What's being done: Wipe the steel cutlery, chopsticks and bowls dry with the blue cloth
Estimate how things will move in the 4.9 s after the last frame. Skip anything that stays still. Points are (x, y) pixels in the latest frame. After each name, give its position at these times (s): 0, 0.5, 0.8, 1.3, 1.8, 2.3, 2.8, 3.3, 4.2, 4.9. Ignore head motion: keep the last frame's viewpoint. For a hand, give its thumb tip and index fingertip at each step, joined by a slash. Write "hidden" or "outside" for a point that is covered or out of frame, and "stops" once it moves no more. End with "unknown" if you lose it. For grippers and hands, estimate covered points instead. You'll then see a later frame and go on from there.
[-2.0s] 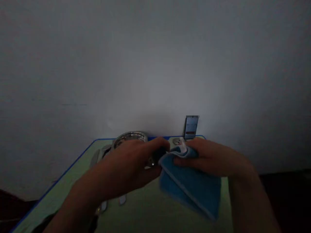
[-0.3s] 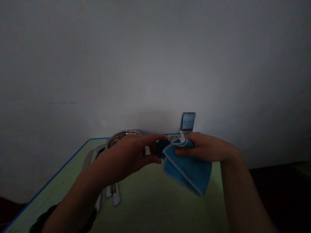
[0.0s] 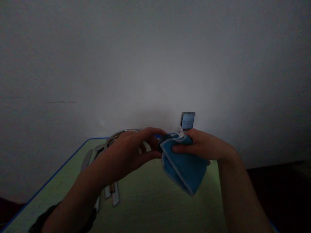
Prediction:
blue cloth: (185, 163) (179, 145) (181, 122) (182, 141) (181, 157) (184, 154) (182, 152) (177, 136) (171, 174) (176, 171)
steel spoon: (165, 141) (161, 133) (172, 143) (162, 137) (161, 142) (162, 140) (160, 137) (159, 131) (158, 150) (156, 151)
left hand: (161, 153)/(167, 135) (162, 136)/(158, 133) (170, 148)/(167, 153) (152, 142)/(148, 149) (153, 141)/(145, 151) (147, 139)/(143, 147) (150, 136)/(147, 145) (151, 129)/(147, 139) (161, 152)/(154, 160) (155, 145)/(154, 153)
right hand: (174, 151)/(174, 152) (173, 131)/(173, 133) (190, 111)/(183, 111) (180, 132)/(177, 128) (175, 150)/(174, 146) (179, 146)/(177, 144) (178, 138)/(180, 139) (179, 127)/(176, 128) (164, 164)/(169, 164) (175, 158)/(168, 152)

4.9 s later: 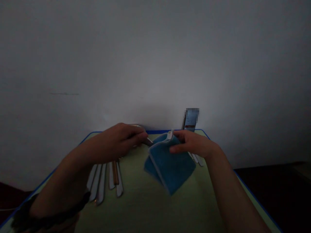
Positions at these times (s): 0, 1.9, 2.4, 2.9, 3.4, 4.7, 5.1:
blue cloth: (169, 163) (175, 164) (175, 143) (167, 126) (175, 123) (175, 144) (177, 124)
steel spoon: (151, 143) (156, 145) (154, 136) (152, 130) (156, 130) (153, 135) (157, 128)
left hand: (149, 137)/(149, 145) (145, 142)/(137, 154) (149, 139)/(143, 147) (151, 130)/(145, 142) (158, 133)/(149, 145) (148, 133)/(138, 146) (153, 126)/(141, 141)
right hand: (168, 150)/(162, 145) (168, 155)/(168, 155) (174, 129)/(175, 134) (171, 119)/(165, 120) (176, 115)/(172, 113) (172, 132)/(172, 137) (182, 113)/(176, 120)

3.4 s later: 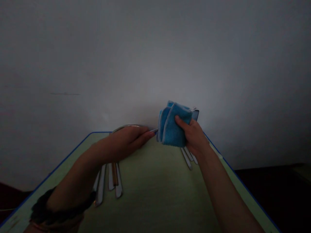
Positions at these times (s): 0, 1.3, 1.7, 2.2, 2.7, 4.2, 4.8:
blue cloth: (174, 124) (174, 145) (176, 125) (174, 126) (175, 163) (170, 136) (174, 147)
steel spoon: (155, 131) (152, 136) (156, 130) (155, 130) (152, 145) (151, 132) (151, 138)
left hand: (157, 135)/(148, 146) (148, 134)/(138, 147) (152, 128)/(140, 142) (152, 130)/(141, 144) (148, 142)/(137, 153) (145, 133)/(136, 145) (147, 137)/(137, 149)
right hand: (175, 116)/(172, 114) (172, 134)/(171, 138) (181, 115)/(176, 121) (175, 118)/(172, 116) (169, 155)/(170, 154) (169, 127)/(167, 128) (170, 137)/(170, 140)

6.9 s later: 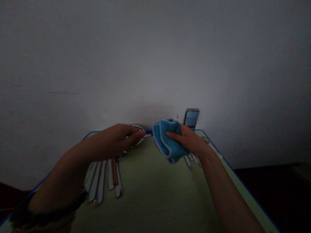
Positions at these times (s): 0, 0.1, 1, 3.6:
blue cloth: (170, 140) (170, 140) (169, 140) (180, 140)
left hand: (146, 136)/(135, 147) (146, 136)/(135, 147) (149, 137)/(138, 148) (138, 136)/(145, 140)
right hand: (166, 133)/(164, 129) (166, 133)/(164, 129) (166, 132)/(164, 128) (179, 137)/(177, 129)

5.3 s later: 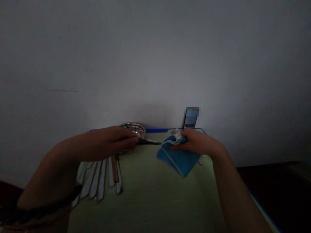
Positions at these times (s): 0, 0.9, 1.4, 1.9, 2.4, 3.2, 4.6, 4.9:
blue cloth: (178, 156) (181, 122) (203, 135) (214, 142) (209, 144) (193, 152) (166, 162) (166, 162)
steel spoon: (154, 142) (161, 126) (166, 130) (181, 142) (186, 142) (179, 145) stops
steel table knife: (80, 178) (80, 178) (80, 178) (80, 178) (80, 178) (80, 178) (80, 178) (37, 156)
left hand: (139, 143)/(135, 153) (156, 130)/(151, 140) (169, 140)/(167, 136) (184, 151)/(181, 141) (192, 148)/(185, 140) (165, 166)/(170, 156) (85, 164)/(86, 164) (85, 167)/(84, 168)
right hand: (170, 150)/(173, 150) (183, 113)/(184, 122) (209, 126)/(208, 136) (220, 135)/(214, 140) (214, 136)/(208, 140) (197, 143)/(191, 144) (167, 150)/(166, 154) (166, 150)/(166, 149)

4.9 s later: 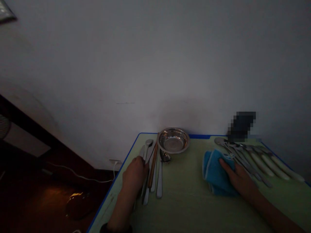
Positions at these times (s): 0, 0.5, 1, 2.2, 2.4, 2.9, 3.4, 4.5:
blue cloth: (219, 172) (217, 172) (213, 162) (211, 163) (210, 162) (211, 162) (210, 162) (223, 126)
steel table knife: (139, 159) (139, 161) (138, 164) (140, 166) (141, 166) (147, 165) (147, 165) (197, 126)
left hand: (146, 164)/(144, 164) (146, 152)/(144, 151) (152, 151)/(150, 148) unknown
right hand: (220, 159)/(216, 158) (217, 157)/(215, 163) (214, 149)/(211, 156) (211, 151)/(210, 158) (211, 151)/(210, 157) (211, 150)/(209, 156) (211, 151)/(209, 156) (245, 123)/(225, 117)

